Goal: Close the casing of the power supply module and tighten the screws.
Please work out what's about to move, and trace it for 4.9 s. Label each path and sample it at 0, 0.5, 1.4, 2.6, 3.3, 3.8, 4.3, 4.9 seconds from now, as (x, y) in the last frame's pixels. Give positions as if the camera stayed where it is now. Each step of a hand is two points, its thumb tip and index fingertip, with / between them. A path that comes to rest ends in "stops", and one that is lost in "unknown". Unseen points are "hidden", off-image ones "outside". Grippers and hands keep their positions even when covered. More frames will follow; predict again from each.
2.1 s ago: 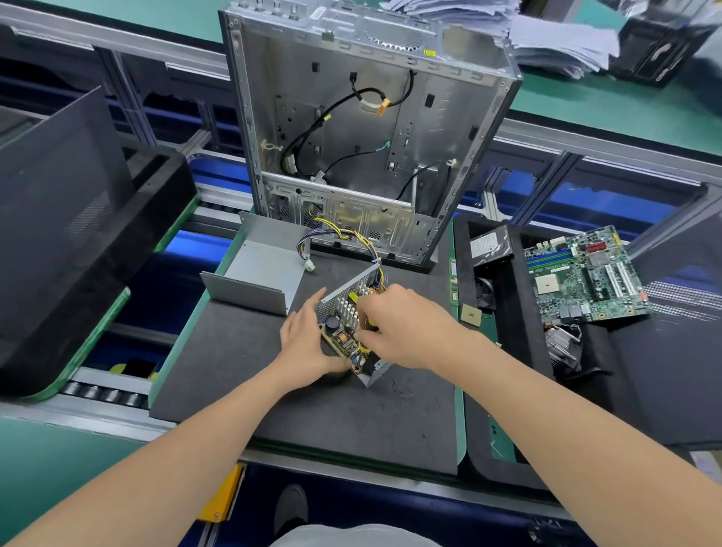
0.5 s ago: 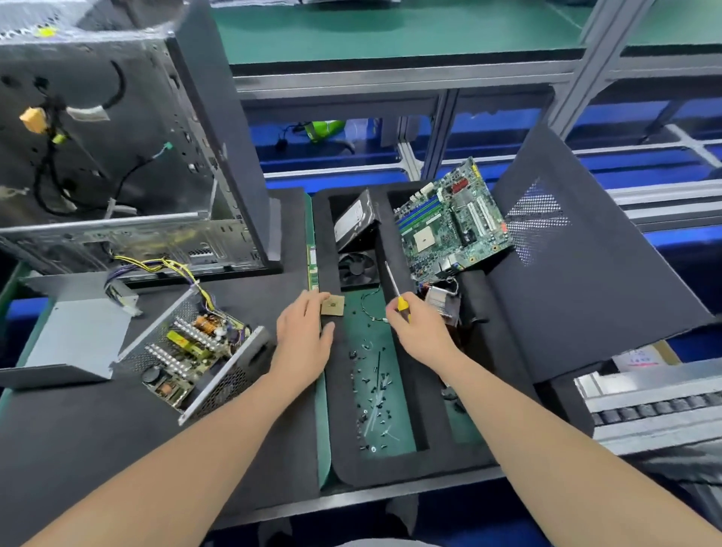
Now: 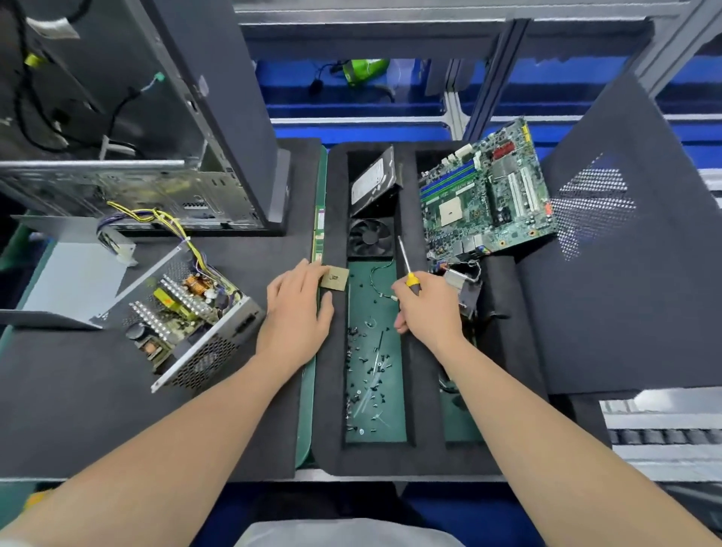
yellow and black screwdriver: (411, 277) (404, 277) (366, 272) (333, 231) (203, 254) (176, 274) (197, 277) (216, 250)
left hand: (324, 295)/(325, 272) (326, 288)/(321, 272) (317, 282)/(314, 260) (302, 249)/(302, 239) (170, 245)/(174, 244) (136, 257)/(139, 258) (145, 264)/(144, 271) (155, 235)/(159, 238)
right hand: (401, 286)/(401, 300) (399, 282)/(394, 295) (367, 279)/(369, 284) (314, 229)/(316, 254) (210, 252)/(199, 255) (179, 272)/(165, 273) (185, 277)/(176, 272) (207, 250)/(194, 245)

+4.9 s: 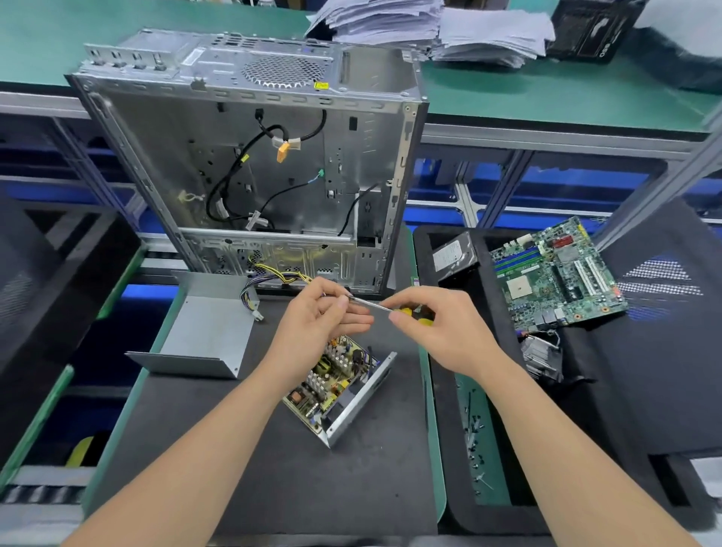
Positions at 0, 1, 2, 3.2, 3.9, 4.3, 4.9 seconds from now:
yellow and black screwdriver: (403, 312) (400, 317) (407, 294) (405, 291) (405, 289) (403, 286) (423, 296)
left hand: (344, 298)/(348, 299) (359, 332)/(357, 331) (350, 310)/(354, 308) (348, 310)/(346, 304) (347, 303)/(345, 297) (345, 303)/(342, 298) (348, 323)/(358, 314)
right hand: (393, 312)/(383, 307) (397, 308)/(405, 314) (414, 289)/(424, 282) (410, 279)/(422, 276) (414, 275)/(427, 282) (410, 276)/(421, 275) (431, 282)/(442, 271)

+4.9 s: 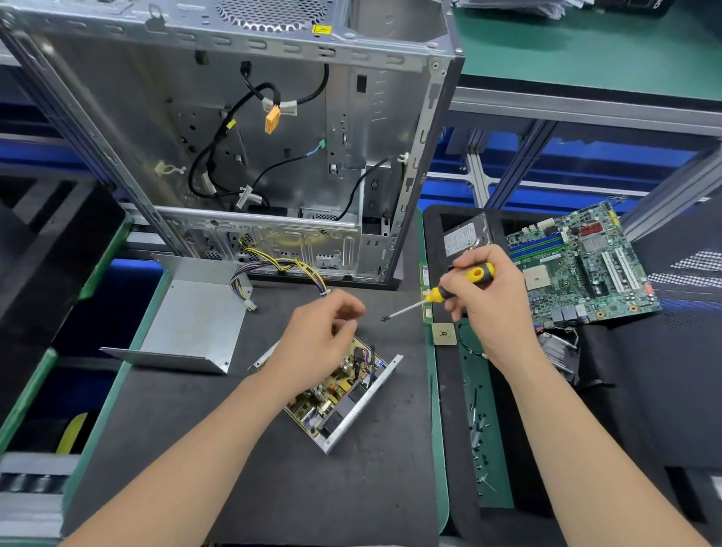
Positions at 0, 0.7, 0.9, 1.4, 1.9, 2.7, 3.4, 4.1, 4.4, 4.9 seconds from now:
yellow and black screwdriver: (437, 295) (410, 316) (408, 317) (396, 323) (382, 322) (379, 337) stops
left hand: (350, 320)/(361, 310) (344, 346)/(363, 348) (345, 346)/(364, 347) (351, 346)/(356, 352) (373, 340)/(365, 346) (388, 345)/(373, 346) (391, 347)/(377, 350) (391, 345)/(383, 339) (391, 345)/(383, 347) (388, 344)/(380, 339)
right hand: (447, 280)/(461, 269) (399, 320)/(403, 305) (396, 321)/(400, 308) (378, 336)/(389, 326) (364, 320)/(380, 313) (347, 303)/(397, 318) (353, 300)/(408, 312) (367, 311)/(400, 315) (352, 298)/(411, 316) (363, 313)/(407, 318)

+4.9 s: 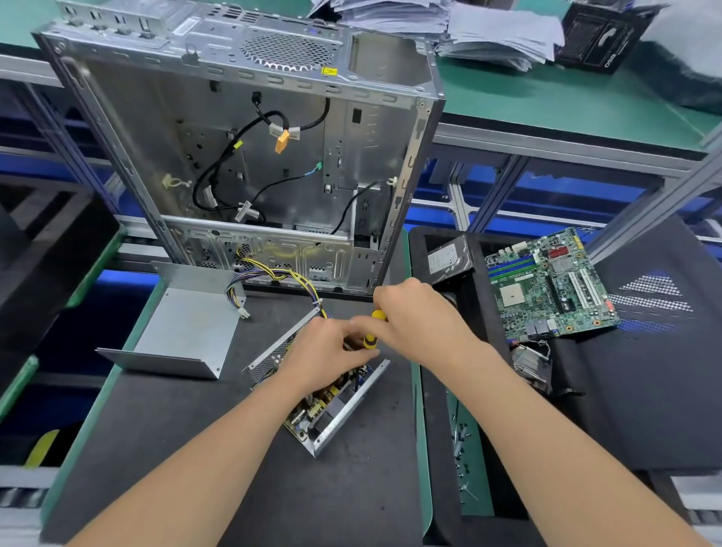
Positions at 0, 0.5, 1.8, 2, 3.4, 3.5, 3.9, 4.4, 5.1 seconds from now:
open power supply unit with cables: (324, 389) (324, 389) (323, 389) (324, 389) (312, 380) stops
yellow and black screwdriver: (371, 336) (371, 335) (371, 338) (372, 337) (488, 344) (495, 353) (461, 359) (444, 364) (459, 353)
left hand: (376, 350)/(369, 346) (375, 348)/(361, 352) (380, 351)/(367, 351) (379, 351)/(363, 355) (391, 328)/(404, 321) (421, 338)/(437, 330) (401, 372)/(419, 344) (400, 371)/(417, 345) (408, 361)/(419, 343)
right hand: (354, 318)/(394, 322) (368, 341)/(363, 328) (349, 310)/(397, 322) (343, 310)/(394, 323) (488, 357)/(499, 352) (486, 365)/(491, 353) (458, 371)/(455, 367) (449, 375)/(452, 374) (450, 356)/(448, 361)

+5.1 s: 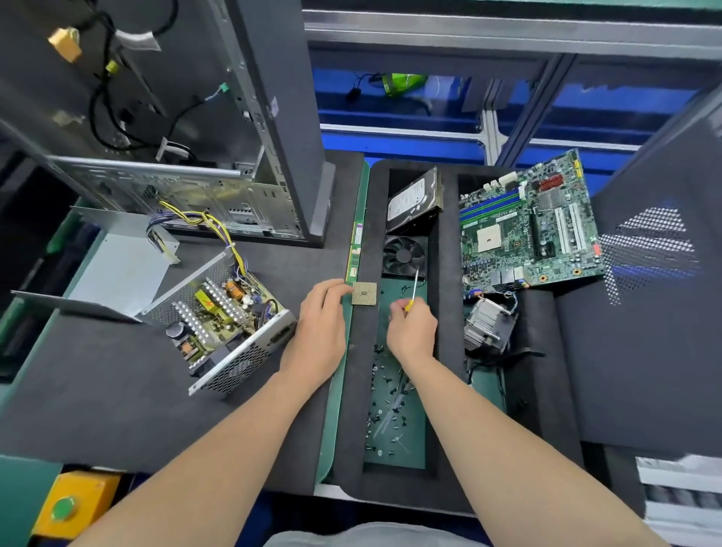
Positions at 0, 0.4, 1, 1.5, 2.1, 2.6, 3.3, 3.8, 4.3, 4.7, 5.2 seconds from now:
open power supply unit with cables: (220, 321) (220, 321) (220, 321) (220, 321) (220, 321) (220, 321) (220, 321) (220, 321) (220, 321) (220, 321) (203, 333)
yellow and black screwdriver: (411, 303) (373, 292) (215, 310) (165, 314) (200, 314) (229, 290) (275, 268) (282, 268) (274, 274) stops
left hand: (333, 311)/(349, 291) (334, 294)/(349, 291) (177, 303)/(197, 303) (139, 285)/(168, 285) (156, 274)/(182, 280) (188, 267)/(215, 267) (241, 252)/(259, 240) (243, 252)/(252, 244) (191, 211)/(211, 226) (175, 227)/(186, 219) (115, 224)/(122, 222)
right hand: (400, 306)/(398, 311) (346, 279)/(339, 286) (185, 304)/(180, 300) (173, 317)/(151, 285) (188, 311)/(188, 300) (237, 298)/(239, 302) (278, 275)/(274, 286) (284, 273)/(278, 285) (278, 279)/(271, 292) stops

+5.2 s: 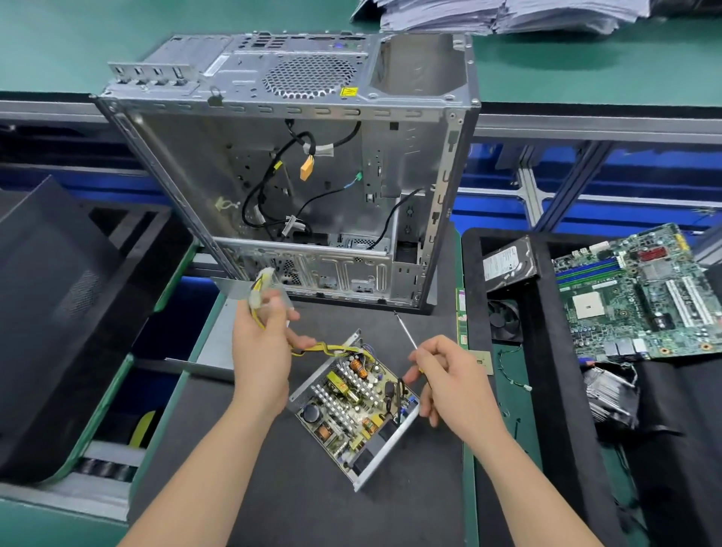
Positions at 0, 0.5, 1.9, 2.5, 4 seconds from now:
open power supply unit with cables: (354, 408) (356, 409) (358, 432) (355, 433) (355, 438)
yellow and black screwdriver: (415, 346) (406, 342) (423, 340) (409, 348) (388, 361)
bent grey metal power supply cover: (220, 335) (256, 333) (243, 347) stops
left hand: (276, 301)/(281, 299) (280, 305)/(246, 316) (368, 368)/(382, 363) (366, 364)/(370, 373) (392, 370)/(384, 372)
right hand: (419, 352)/(414, 365) (408, 346)/(406, 356) (421, 347)/(421, 333) (405, 356)/(403, 342) (393, 354)/(386, 349)

